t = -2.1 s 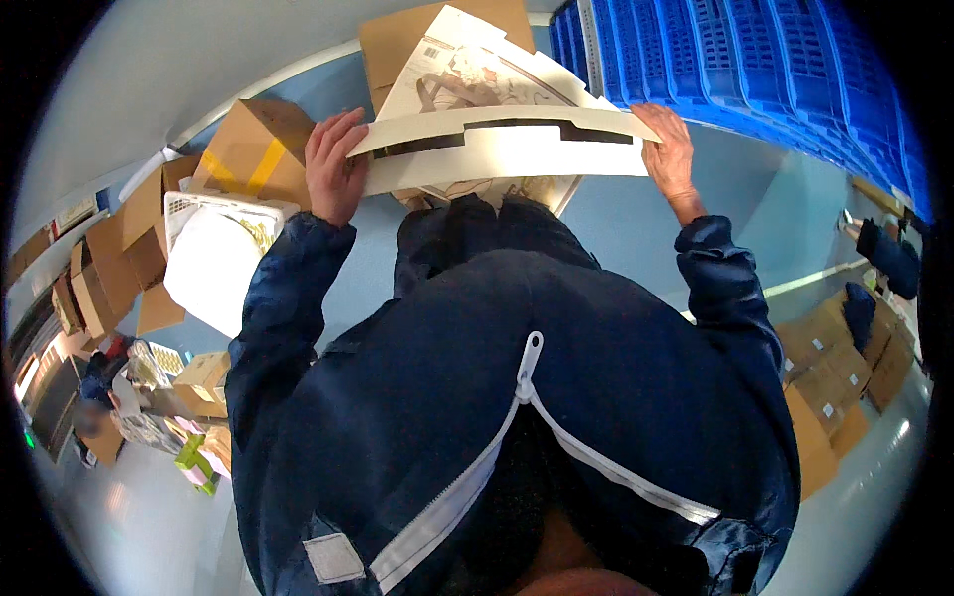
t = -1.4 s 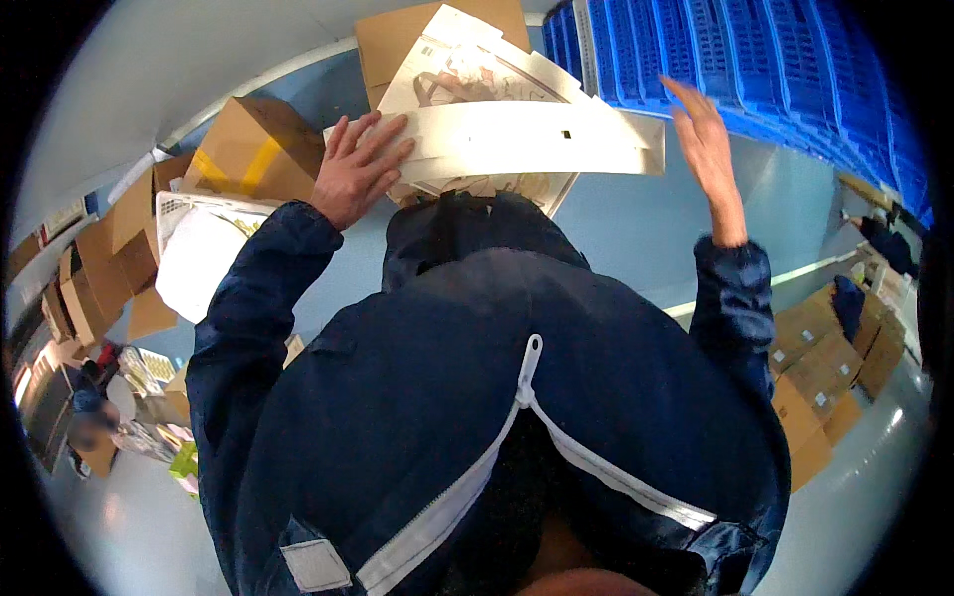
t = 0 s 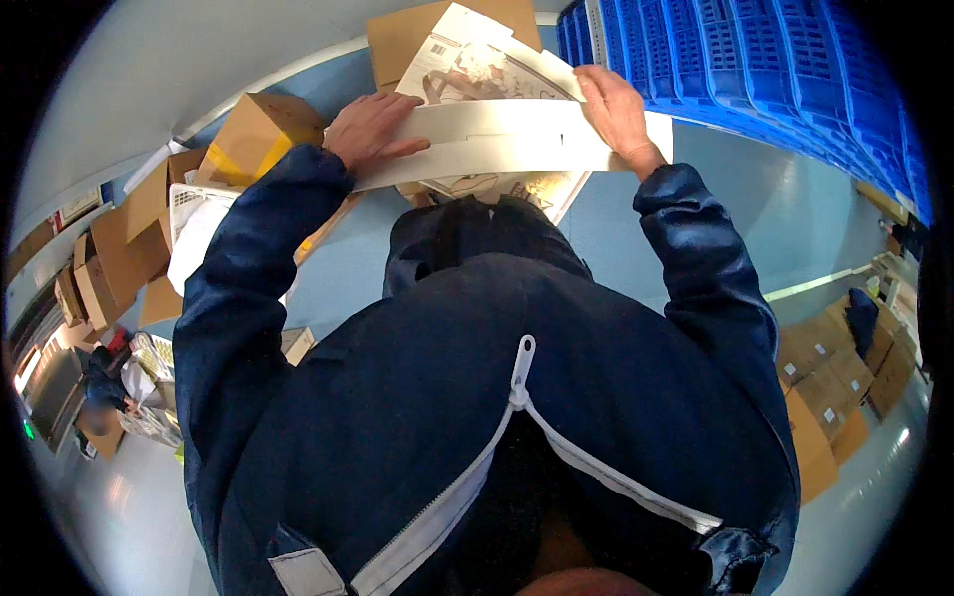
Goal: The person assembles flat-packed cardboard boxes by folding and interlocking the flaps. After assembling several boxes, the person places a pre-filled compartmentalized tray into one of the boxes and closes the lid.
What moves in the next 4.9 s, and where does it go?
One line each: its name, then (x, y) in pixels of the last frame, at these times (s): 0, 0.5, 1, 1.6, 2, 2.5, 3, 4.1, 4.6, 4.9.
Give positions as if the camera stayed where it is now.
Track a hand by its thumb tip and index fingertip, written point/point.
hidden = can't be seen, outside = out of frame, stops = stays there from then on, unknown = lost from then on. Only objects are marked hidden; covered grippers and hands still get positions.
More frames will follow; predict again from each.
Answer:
cream printed gift box with ribbon handles: (499, 143) (499, 148) (505, 138) (502, 135) (501, 142) (504, 181) (370, 116) (340, 437) (288, 412) (264, 389)
left hand: (425, 143)/(418, 103) (427, 162)/(416, 109) (422, 149)/(412, 95) (433, 147)/(423, 94) (428, 145)/(421, 97) (384, 167)/(406, 172) (340, 394)/(251, 353) (410, 532)/(407, 509) (370, 474)/(359, 463) (325, 457)/(313, 454)
right hand: (579, 87)/(582, 80) (568, 105)/(561, 85) (564, 92)/(564, 78) (555, 102)/(553, 78) (582, 96)/(578, 78) (658, 165)/(639, 168) (652, 48)/(608, 38) (239, 423)/(245, 413) (224, 466)/(207, 461) (219, 424)/(219, 410)

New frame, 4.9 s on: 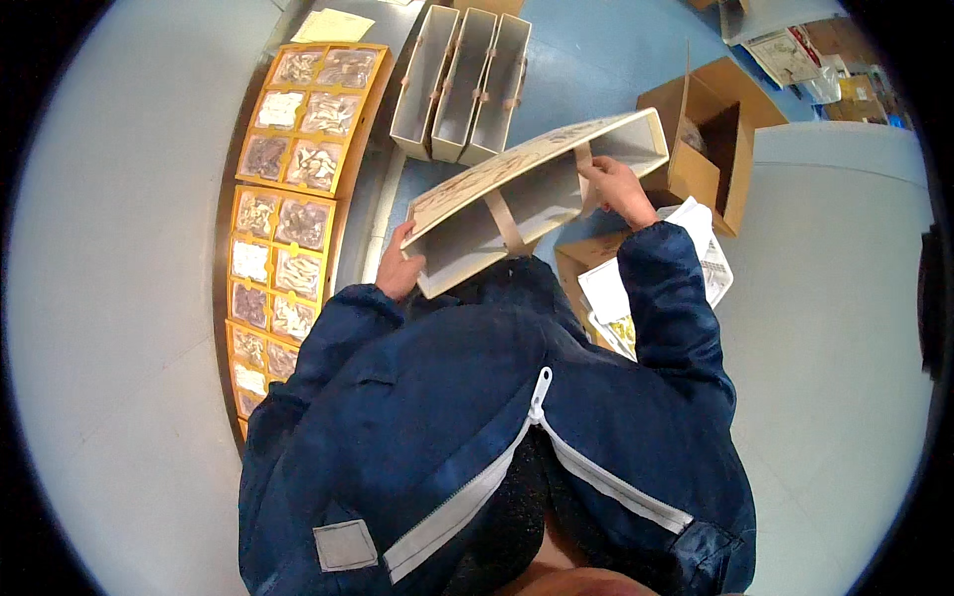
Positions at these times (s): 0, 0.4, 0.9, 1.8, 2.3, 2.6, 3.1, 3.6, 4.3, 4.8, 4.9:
cream printed gift box with ribbon handles: (529, 198) (561, 235) (576, 189) (468, 118) (477, 95) stops
cream printed gift box with ribbon handles: (608, 427) (608, 427) (608, 427) (608, 427) (608, 427) (608, 427) (608, 427) (579, 455) (606, 490) (617, 506) (615, 507)
left hand: (420, 258)/(416, 222) (461, 230)/(461, 199) (517, 217)/(513, 200) (482, 168)/(482, 171) (480, 153)/(472, 169) (493, 194)/(490, 194) (582, 374)/(588, 369) (612, 398)/(620, 381) (691, 423)/(680, 423) (675, 469)/(671, 456) (656, 482)/(656, 471)
right hand: (586, 166)/(590, 172) (624, 120)/(598, 128) (710, 168)/(706, 169) (648, 269)/(647, 264) (618, 315)/(619, 310) (549, 378)/(548, 378) (492, 463)/(490, 468) (505, 472)/(495, 469) (548, 552)/(556, 542) (588, 549)/(581, 554) (591, 544)/(581, 553)

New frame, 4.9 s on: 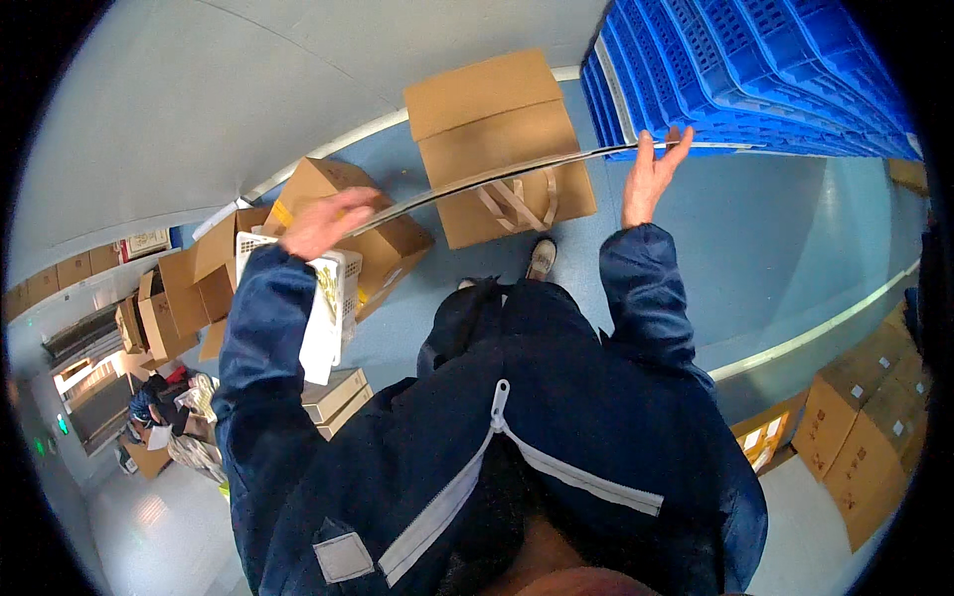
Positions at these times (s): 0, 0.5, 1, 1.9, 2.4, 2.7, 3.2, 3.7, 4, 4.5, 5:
cream printed gift box with ribbon handles: (507, 173) (470, 182) (464, 154) (473, 179) (462, 124) (520, 134) (470, 149) (480, 166) (481, 146) (499, 171) (480, 190)
left hand: (366, 213)/(372, 199) (440, 232)/(450, 195) (445, 202)/(458, 176) (448, 202)/(459, 192) (420, 105)/(413, 101) (504, 118)/(498, 113) (397, 156)/(357, 118) (378, 185)/(355, 181) (362, 158)/(351, 149) (378, 219)/(383, 176) (376, 216)/(374, 171)
right hand: (646, 134)/(689, 130) (595, 126)/(640, 119) (549, 108)/(591, 92) (560, 123)/(593, 99) (571, 158)/(600, 121) (644, 155)/(680, 136) (640, 135)/(650, 138) (655, 162)/(652, 157) (650, 160)/(648, 157) (664, 127)/(680, 110) (540, 224)/(546, 222)

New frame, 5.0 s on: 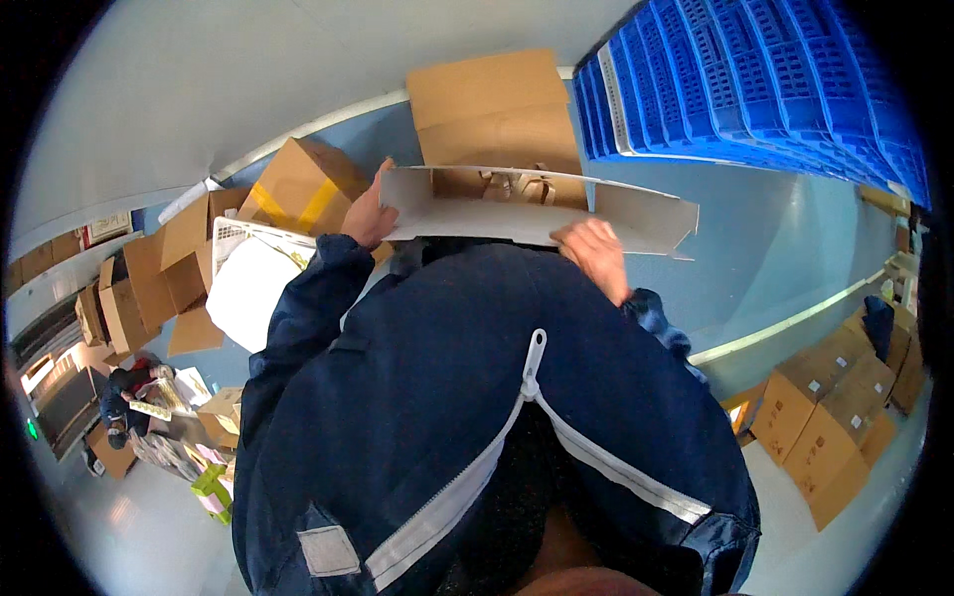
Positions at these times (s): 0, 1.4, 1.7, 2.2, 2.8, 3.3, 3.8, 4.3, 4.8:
cream printed gift box with ribbon handles: (529, 206) (543, 180) (544, 193) (545, 184) (544, 178) (555, 212) (540, 211) (536, 209) (536, 219)
left hand: (389, 211)/(390, 165) (420, 177)/(405, 146) (418, 177)/(403, 156) (421, 172)/(404, 152) (418, 166)/(408, 143) (458, 215)/(454, 191) (451, 242)/(467, 219) (460, 222)/(464, 182) (467, 232)/(469, 195)
right hand: (571, 238)/(577, 238) (540, 163)/(549, 167) (572, 192)/(572, 174) (668, 187)/(676, 165) (658, 184)/(662, 158) (666, 180)/(662, 176) (658, 204)/(658, 171) (582, 180)/(583, 165) (612, 213)/(590, 181)

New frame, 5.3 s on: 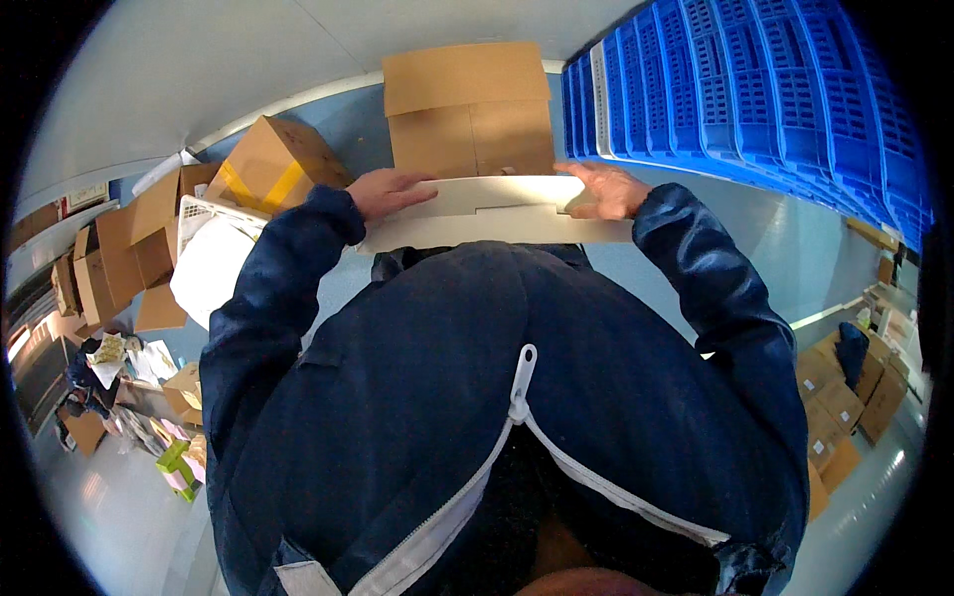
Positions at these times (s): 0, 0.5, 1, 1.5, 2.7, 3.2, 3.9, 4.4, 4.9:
cream printed gift box with ribbon handles: (495, 212) (518, 214) (503, 209) (486, 131) (497, 177) (464, 273) (560, 463) (693, 463) (755, 458)
left hand: (428, 200)/(428, 175) (413, 212)/(407, 162) (353, 162)/(369, 172) (294, 142)/(317, 136) (330, 202)/(338, 174) (342, 156)/(350, 151) (562, 353)/(566, 333) (701, 388)/(694, 375) (773, 417)/(768, 407)
right hand: (580, 209)/(562, 162) (619, 218)/(604, 182) (635, 177)/(630, 180) (652, 188)/(629, 177) (617, 188)/(616, 192) (540, 353)/(541, 348) (543, 511)/(547, 507) (559, 496)/(560, 488) (598, 467)/(595, 461)

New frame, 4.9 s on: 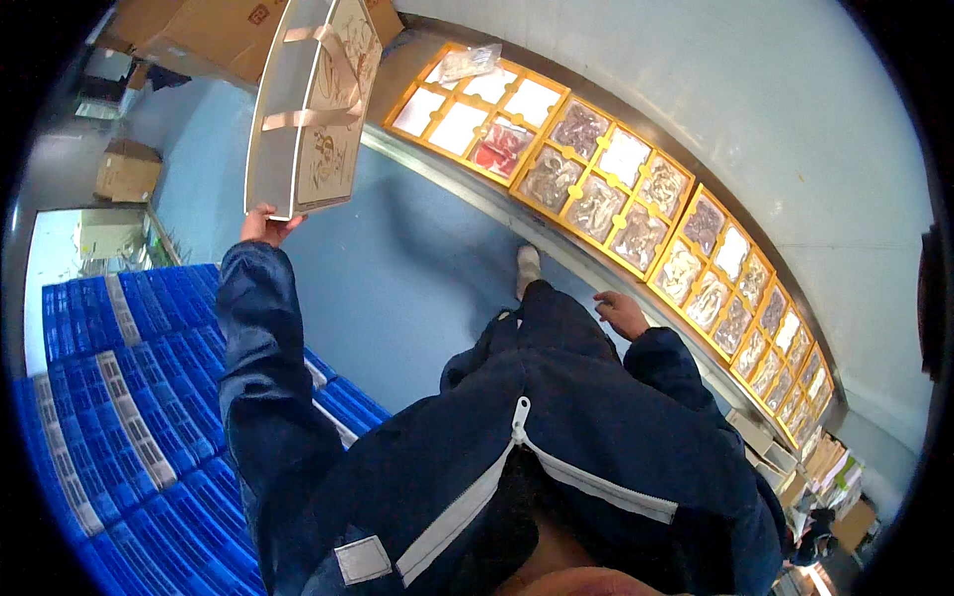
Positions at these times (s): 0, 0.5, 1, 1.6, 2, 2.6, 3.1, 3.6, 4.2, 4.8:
cream printed gift box with ribbon handles: (310, 104) (342, 55) (350, 46) stops
clear bag of white dried food: (470, 63) (470, 63) (470, 63) (470, 63) (475, 65) (435, 48) (459, 48) (459, 48) (449, 80) (412, 151)
left hand: (272, 206)/(282, 202) (286, 111)/(296, 116) (287, 86)/(301, 104) (344, 170)/(352, 180) (364, 169)/(370, 168) (425, 51)/(444, 49) (408, 99)/(411, 102) (403, 132)/(407, 136) (398, 80)/(400, 72) (377, 119)/(386, 130)
right hand: (599, 308)/(597, 299) (549, 184)/(549, 181) (492, 129)/(494, 135) (506, 87)/(506, 96) (505, 73)/(505, 73) (381, 76)/(384, 67) (490, 100)/(498, 99) (489, 73)/(488, 75) (493, 68)/(490, 71) (484, 148)/(479, 155)

